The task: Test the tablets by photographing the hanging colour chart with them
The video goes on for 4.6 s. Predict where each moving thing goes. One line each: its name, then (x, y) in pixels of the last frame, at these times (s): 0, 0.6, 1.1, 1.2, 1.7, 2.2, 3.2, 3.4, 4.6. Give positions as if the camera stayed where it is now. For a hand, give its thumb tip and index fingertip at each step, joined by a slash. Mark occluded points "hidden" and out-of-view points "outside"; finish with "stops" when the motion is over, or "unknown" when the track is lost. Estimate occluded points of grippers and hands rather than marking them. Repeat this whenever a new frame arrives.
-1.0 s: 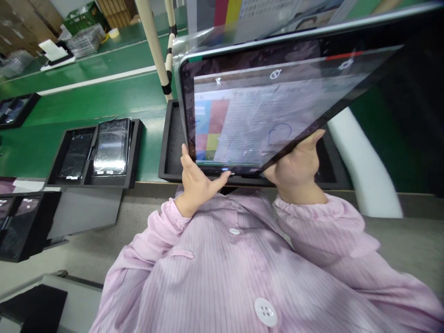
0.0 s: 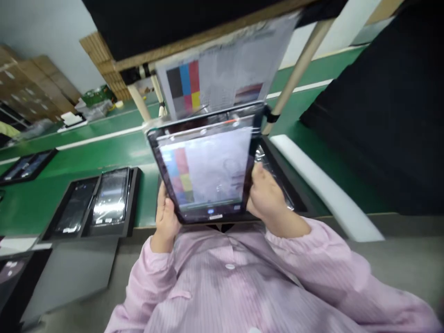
black tablet in clear film: (207, 168) (198, 179) (185, 188) (186, 189) (172, 186) stops
black tablet in clear film: (269, 171) (269, 171) (269, 171) (269, 171) (260, 168) (248, 142) (223, 151) (222, 152) (217, 166)
left hand: (168, 199)/(165, 181) (169, 188)/(161, 175) (166, 176)/(162, 172) (168, 177)/(166, 173) (187, 190)/(191, 184) (229, 199)/(188, 171) (219, 196)/(178, 179) (219, 196)/(178, 180) (177, 187)/(168, 174)

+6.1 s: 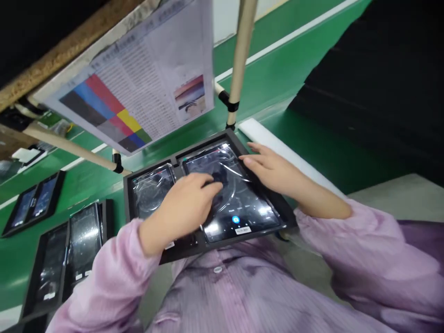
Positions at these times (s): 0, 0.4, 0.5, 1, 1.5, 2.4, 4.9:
left hand: (211, 200)/(223, 191) (226, 149)/(237, 147) (227, 150)/(238, 148) (190, 166)/(204, 153) (139, 226)/(148, 214) (160, 214)/(165, 202) unknown
right hand: (248, 156)/(241, 157) (233, 160)/(232, 151) (233, 160)/(231, 152) (247, 226)/(237, 177) (247, 238)/(236, 192) (238, 191)/(222, 176) unknown

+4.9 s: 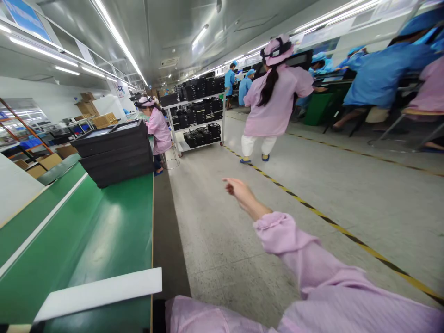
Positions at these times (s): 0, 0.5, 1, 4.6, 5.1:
right hand: (222, 177)/(220, 183) outside outside outside unknown

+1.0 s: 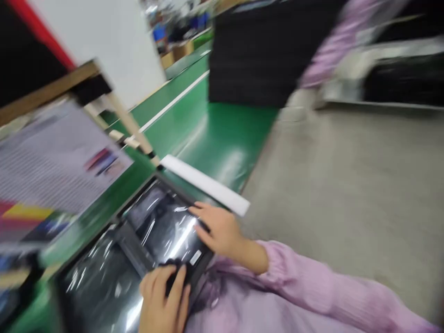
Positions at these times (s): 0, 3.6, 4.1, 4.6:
black foam tray with two tablets: hidden (142, 254) (144, 256) (138, 263)
left hand: (180, 287)/(183, 272) outside outside outside
right hand: (193, 227)/(188, 212) (169, 205)/(163, 184) unknown

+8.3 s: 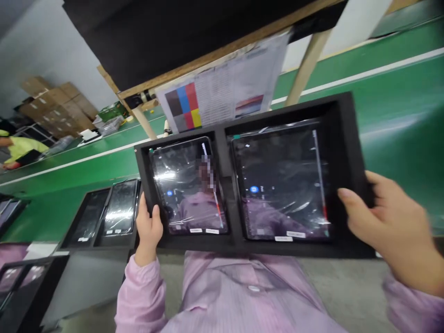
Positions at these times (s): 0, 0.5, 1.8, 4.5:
black foam tray with two tablets: (232, 185) (232, 187) (225, 197) hidden
left hand: (155, 207)/(142, 193) (153, 208)/(140, 194) (163, 197)/(157, 188) unknown

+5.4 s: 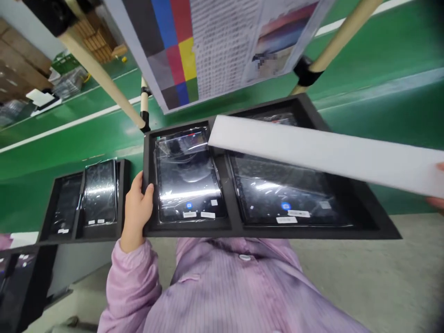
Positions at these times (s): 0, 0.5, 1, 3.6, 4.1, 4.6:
white foam strip: hidden hidden (382, 151) hidden (313, 158) (332, 156)
left hand: (150, 185)/(144, 171) (154, 223)/(166, 210) (155, 222)/(163, 206) (175, 228)/(178, 199) (273, 233)/(297, 224) (292, 238)/(294, 222)

